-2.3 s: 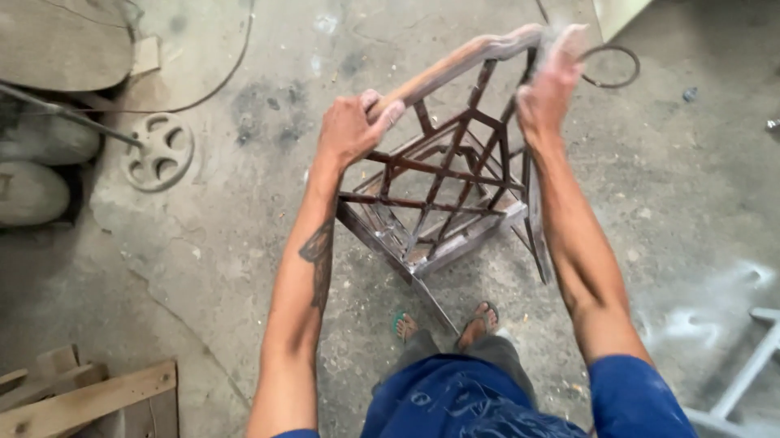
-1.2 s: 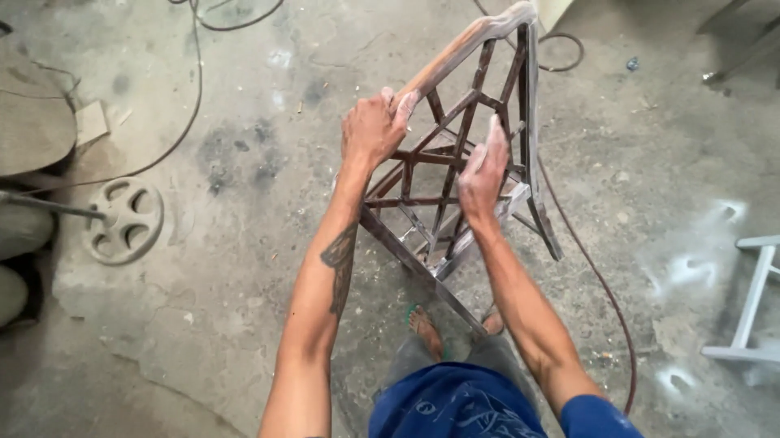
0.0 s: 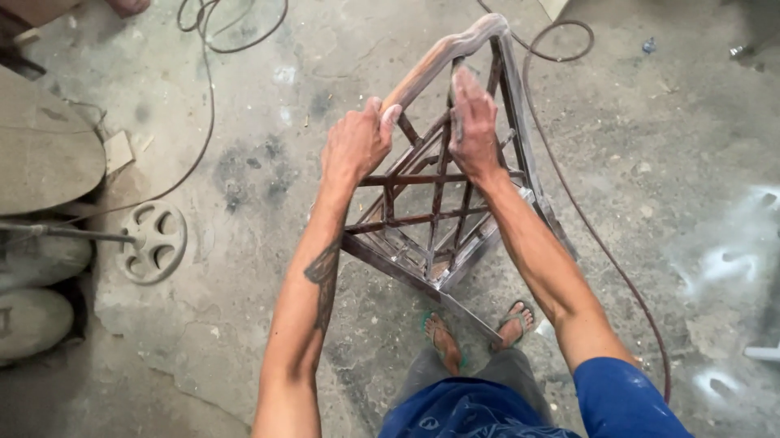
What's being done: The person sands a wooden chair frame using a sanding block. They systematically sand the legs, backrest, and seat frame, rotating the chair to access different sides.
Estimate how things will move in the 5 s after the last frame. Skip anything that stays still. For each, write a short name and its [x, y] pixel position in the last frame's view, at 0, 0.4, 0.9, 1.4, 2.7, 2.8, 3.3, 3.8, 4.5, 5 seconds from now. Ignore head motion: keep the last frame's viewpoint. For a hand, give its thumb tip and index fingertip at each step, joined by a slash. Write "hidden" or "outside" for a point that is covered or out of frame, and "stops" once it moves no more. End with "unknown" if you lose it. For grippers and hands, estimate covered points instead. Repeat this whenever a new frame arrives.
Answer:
wooden lattice-back chair frame: [441, 179] [438, 181] [438, 182] [444, 183] [424, 214] [424, 218] [421, 220] [427, 199] [442, 198] [440, 201]
gray sanding block: [456, 88] [448, 142] [446, 127] [464, 101] [485, 133] [491, 132] [500, 109] [488, 158] [451, 156] [459, 146]
left hand: [396, 111]/[380, 122] [397, 116]/[381, 121] [399, 116]/[383, 122] [404, 121]/[388, 129] [429, 136]/[414, 145] [432, 137]/[416, 145] [425, 133]/[413, 149] [408, 127]/[401, 136] stops
right hand: [455, 110]/[455, 79] [436, 148]/[455, 118] [440, 151]/[456, 98] [470, 135]/[467, 81] [509, 128]/[470, 111] [523, 134]/[476, 115] [547, 119]/[484, 95] [480, 171]/[481, 139] [460, 180]/[455, 138] [464, 167]/[458, 129]

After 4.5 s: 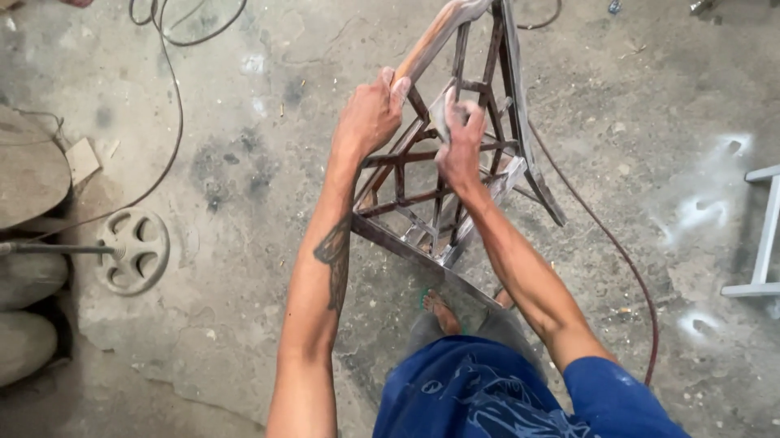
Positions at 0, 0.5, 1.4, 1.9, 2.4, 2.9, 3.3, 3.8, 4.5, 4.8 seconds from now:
gray sanding block: [444, 114] [450, 103] [426, 130] [407, 164] [424, 136] [431, 133] [430, 128] [418, 143] [421, 139] [427, 131]
right hand: [454, 139]/[446, 95] [457, 125]/[449, 85] [426, 150]/[430, 113] [415, 165]/[416, 136] [430, 154]/[428, 116] [429, 152]/[434, 113] [437, 151]/[434, 108] [431, 156]/[425, 118] [428, 159]/[424, 122] [430, 158]/[430, 112]

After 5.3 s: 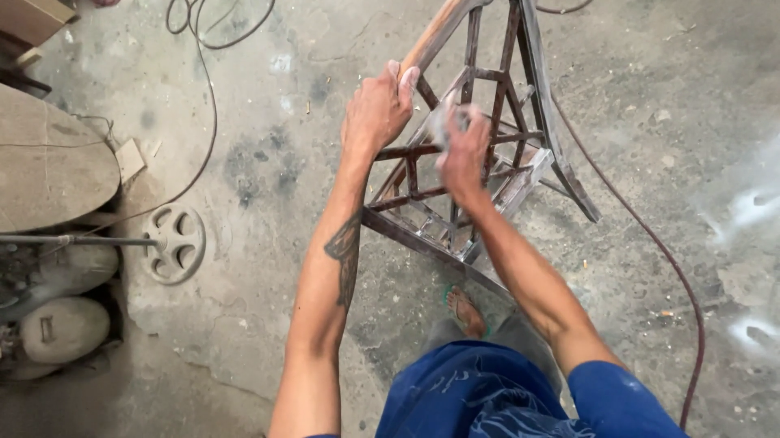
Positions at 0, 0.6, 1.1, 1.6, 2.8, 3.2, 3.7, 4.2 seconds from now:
wooden lattice-back chair frame: [469, 146] [461, 149] [470, 146] [465, 147] [460, 146] [464, 147] [463, 147] [447, 149]
gray sanding block: [445, 123] [460, 103] [424, 116] [443, 134] [428, 113] [436, 128] [425, 115] [458, 135]
left hand: [412, 72]/[399, 92] [415, 83]/[402, 91] [408, 68]/[403, 92] [411, 74]/[408, 99] [402, 72]/[391, 102] [401, 87]/[407, 101] [402, 76]/[404, 103] [399, 73]/[399, 104]
right hand: [458, 148]/[452, 102] [463, 140]/[463, 85] [432, 134]/[428, 94] [452, 147]/[448, 104] [421, 130]/[431, 91] [418, 140]/[434, 102] [414, 130]/[429, 90] [438, 147]/[453, 113]

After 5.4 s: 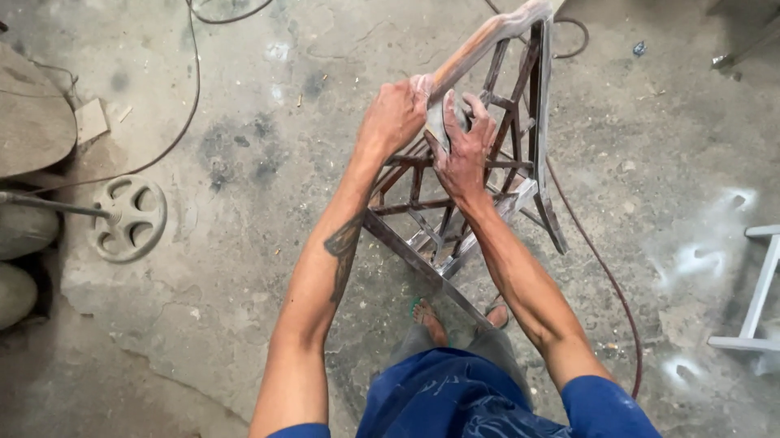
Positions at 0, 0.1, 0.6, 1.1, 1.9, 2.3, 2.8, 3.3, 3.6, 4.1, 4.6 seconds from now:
wooden lattice-back chair frame: [461, 163] [461, 167] [476, 172] [488, 172] [484, 174] [479, 173] [478, 173] [478, 174] [476, 174] [491, 175] [489, 166]
gray sanding block: [444, 122] [450, 145] [521, 113] [498, 125] [494, 124] [484, 123] [482, 131] [482, 137] [487, 142] [412, 95] [451, 192]
left hand: [426, 80]/[418, 114] [426, 79]/[416, 111] [424, 80]/[415, 114] [419, 83]/[416, 122] [413, 81]/[412, 119] [412, 84]/[414, 118] [411, 84]/[415, 118] [409, 86]/[411, 119] [410, 85]/[412, 119] [414, 100]/[409, 136] [447, 187]/[426, 182]
right hand: [425, 133]/[448, 100] [434, 151]/[453, 117] [515, 119]/[514, 85] [477, 130]/[480, 121] [467, 116]/[471, 114] [455, 125]/[464, 123] [458, 128]/[468, 124] [456, 128]/[469, 129] [461, 132]/[470, 136] [418, 59]/[427, 79] [423, 37]/[448, 56]

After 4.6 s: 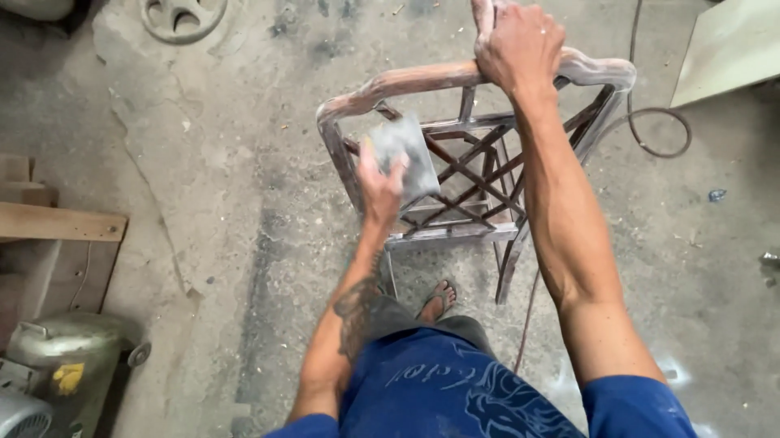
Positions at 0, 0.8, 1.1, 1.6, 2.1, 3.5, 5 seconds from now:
wooden lattice-back chair frame: [458, 165] [458, 161] [469, 157] [503, 161] [493, 157] [490, 154] [492, 142]
gray sanding block: [403, 158] [434, 253] [445, 221] [486, 109] [496, 83] [488, 105] [494, 69]
left hand: [402, 150]/[389, 133] [461, 257]/[422, 246] [474, 225]/[446, 209] [514, 108]/[490, 93] [523, 82]/[491, 69] [512, 104]/[487, 89] [516, 76]/[491, 56]
right hand: outside/[499, 37] [489, 4]/[500, 11] outside/[512, 26] [478, 18]/[514, 68] [484, 16]/[513, 51] outside/[514, 26] outside/[510, 3]

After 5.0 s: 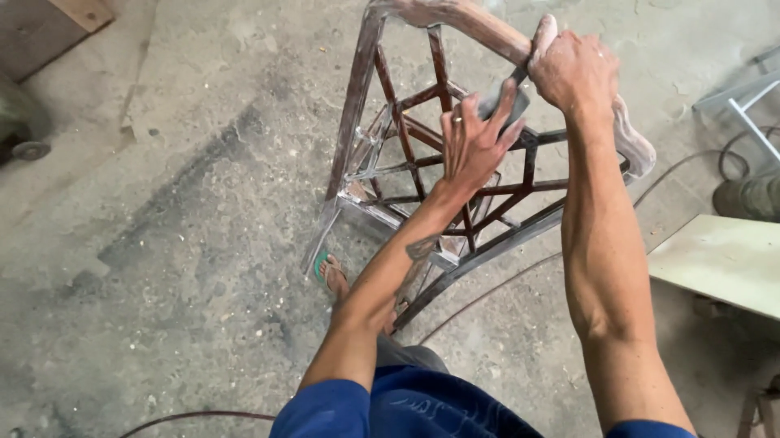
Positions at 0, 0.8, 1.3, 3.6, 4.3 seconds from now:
wooden lattice-back chair frame: [457, 165] [459, 163] [459, 167] [427, 138] [406, 137]
gray sanding block: [503, 105] [488, 124] [498, 108] [530, 24] [483, 150]
left hand: [518, 126]/[507, 88] [507, 141]/[497, 106] [516, 128]/[505, 91] outside outside/[444, 28]
right hand: [548, 24]/[553, 52] [548, 18]/[555, 72] [549, 26]/[553, 62] outside/[525, 21] [489, 140]/[495, 143]

